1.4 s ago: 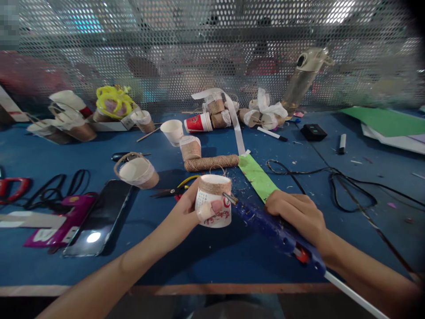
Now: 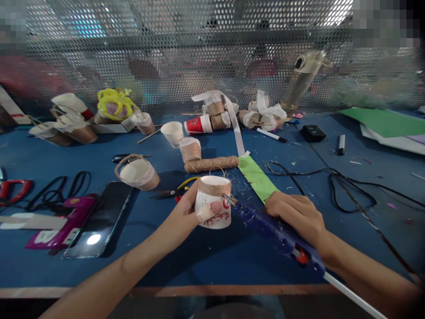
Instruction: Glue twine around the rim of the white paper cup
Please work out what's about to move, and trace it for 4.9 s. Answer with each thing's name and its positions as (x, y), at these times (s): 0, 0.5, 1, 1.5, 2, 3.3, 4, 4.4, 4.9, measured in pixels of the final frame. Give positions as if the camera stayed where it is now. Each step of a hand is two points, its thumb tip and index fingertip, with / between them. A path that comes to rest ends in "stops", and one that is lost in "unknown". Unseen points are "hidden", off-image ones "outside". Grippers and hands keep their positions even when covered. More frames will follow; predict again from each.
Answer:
white paper cup with red print and twine: (214, 202) (214, 202) (211, 200) (209, 200) (214, 209) (225, 223) (210, 208) (209, 205) (208, 205)
blue hot glue gun: (276, 234) (277, 234) (276, 234) (277, 235) (289, 219) (278, 229) (291, 237) (287, 235) (284, 232)
left hand: (220, 201)/(221, 186) (219, 200)/(221, 185) (211, 195)/(218, 186) (207, 194)/(217, 185) (212, 204)/(226, 194) (230, 228)/(238, 205) (208, 211)/(218, 188) (213, 212)/(215, 180) (208, 212)/(213, 180)
right hand: (272, 226)/(275, 226) (273, 226)/(276, 227) (272, 227)/(276, 228) (274, 228)/(277, 228) (262, 216)/(276, 216) (263, 226)/(273, 228) (268, 228)/(285, 235) (267, 227)/(284, 230) (266, 223)/(286, 227)

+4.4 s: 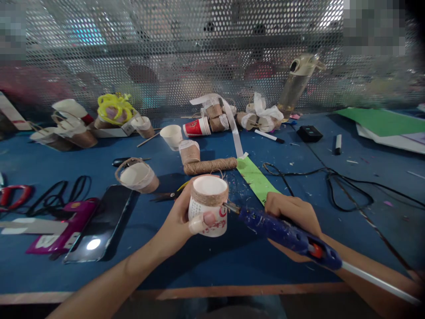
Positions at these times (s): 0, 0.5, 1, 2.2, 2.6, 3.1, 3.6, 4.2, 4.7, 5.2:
white paper cup with red print and twine: (209, 206) (207, 206) (209, 207) (208, 207) (215, 211) (219, 214) (223, 223) stops
blue hot glue gun: (286, 235) (283, 232) (282, 232) (285, 220) (282, 220) (274, 227) (273, 228) (277, 228) (273, 227) (270, 230)
left hand: (212, 213)/(214, 182) (207, 213)/(212, 181) (210, 213)/(212, 180) (205, 206)/(217, 187) (214, 208)/(222, 191) (220, 213)/(226, 193) (226, 225)/(233, 200) (227, 221)/(233, 201) stops
right hand: (266, 227)/(283, 229) (265, 223)/(284, 226) (264, 223)/(283, 226) (264, 216)/(277, 220) (252, 222)/(269, 218) (249, 226)/(264, 223) (250, 232)/(263, 225) (252, 229)/(266, 224) (250, 232)/(265, 223) (250, 234)/(259, 225)

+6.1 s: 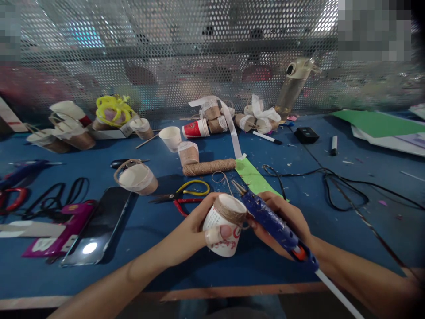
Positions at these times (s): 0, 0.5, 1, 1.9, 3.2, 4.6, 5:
blue hot glue gun: (272, 227) (270, 229) (269, 230) (269, 233) (268, 233) (267, 246) (266, 245)

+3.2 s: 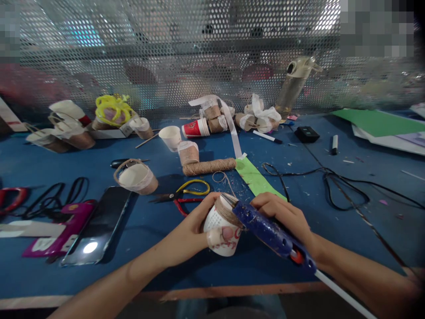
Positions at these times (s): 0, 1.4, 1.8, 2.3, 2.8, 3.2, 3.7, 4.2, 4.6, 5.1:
blue hot glue gun: (268, 233) (267, 246) (267, 245) (270, 241) (277, 238) (279, 236) (280, 234) stops
left hand: (231, 231)/(231, 202) (230, 235)/(232, 198) (228, 234)/(230, 200) (226, 226)/(228, 200) stops
right hand: (262, 229)/(265, 229) (258, 232)/(259, 238) (260, 232)/(261, 236) (264, 232)/(264, 235) (261, 231)/(269, 232) (265, 234)/(271, 231) stops

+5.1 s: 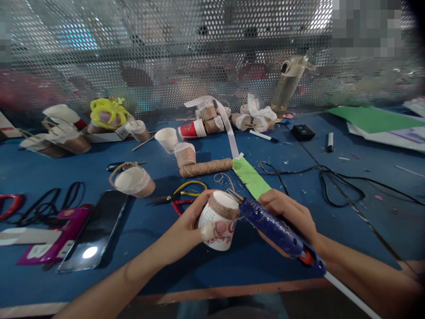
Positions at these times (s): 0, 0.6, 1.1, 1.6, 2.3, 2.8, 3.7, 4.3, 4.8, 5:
white paper cup with red print and twine: (219, 221) (220, 223) (220, 223) (220, 223) (221, 224) (222, 226) (220, 222) (216, 219) (207, 214) (205, 214)
blue hot glue gun: (276, 231) (276, 234) (274, 233) (272, 235) (262, 243) (262, 247) (267, 240) (276, 227) (282, 232) (280, 234)
left hand: (223, 224)/(224, 197) (226, 228)/(227, 200) (226, 228)/(227, 199) (227, 228)/(228, 201) (226, 234)/(229, 204) (230, 238)/(231, 203) (225, 230)/(227, 202) (220, 222)/(223, 196) (204, 216)/(216, 195) (202, 214)/(215, 190)
right hand: (264, 233)/(269, 228) (261, 226)/(269, 228) (260, 228)/(269, 228) (263, 224)/(268, 229) (258, 227)/(258, 232) (262, 232)/(257, 236) (263, 224)/(262, 230) (256, 221)/(268, 225) (259, 225)/(272, 229) (260, 230)/(277, 232)

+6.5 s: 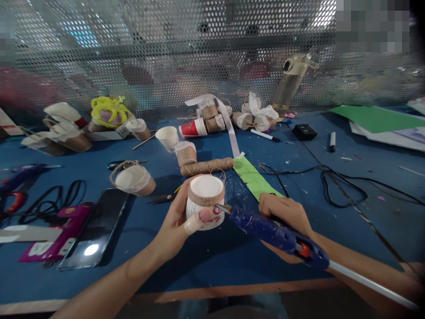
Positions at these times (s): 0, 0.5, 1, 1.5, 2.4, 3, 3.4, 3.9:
white paper cup with red print and twine: (206, 202) (204, 203) (207, 205) (219, 213) (217, 208) (218, 213) (219, 217) (220, 219)
blue hot glue gun: (274, 234) (276, 228) (279, 211) (268, 208) (275, 197) (276, 197) (271, 198) (266, 197)
left hand: (206, 209)/(206, 180) (199, 211)/(204, 180) (202, 208)/(209, 185) (218, 216)/(221, 191) (219, 210)/(220, 188) (219, 212)/(221, 194) (221, 216)/(225, 196) (223, 219)/(225, 195)
right hand: (261, 218)/(276, 226) (260, 222)/(277, 223) (258, 214)/(272, 215) (241, 222)/(247, 210) (246, 210)/(251, 205) (247, 208)/(258, 205) (245, 213)/(255, 204) (244, 215)/(254, 204)

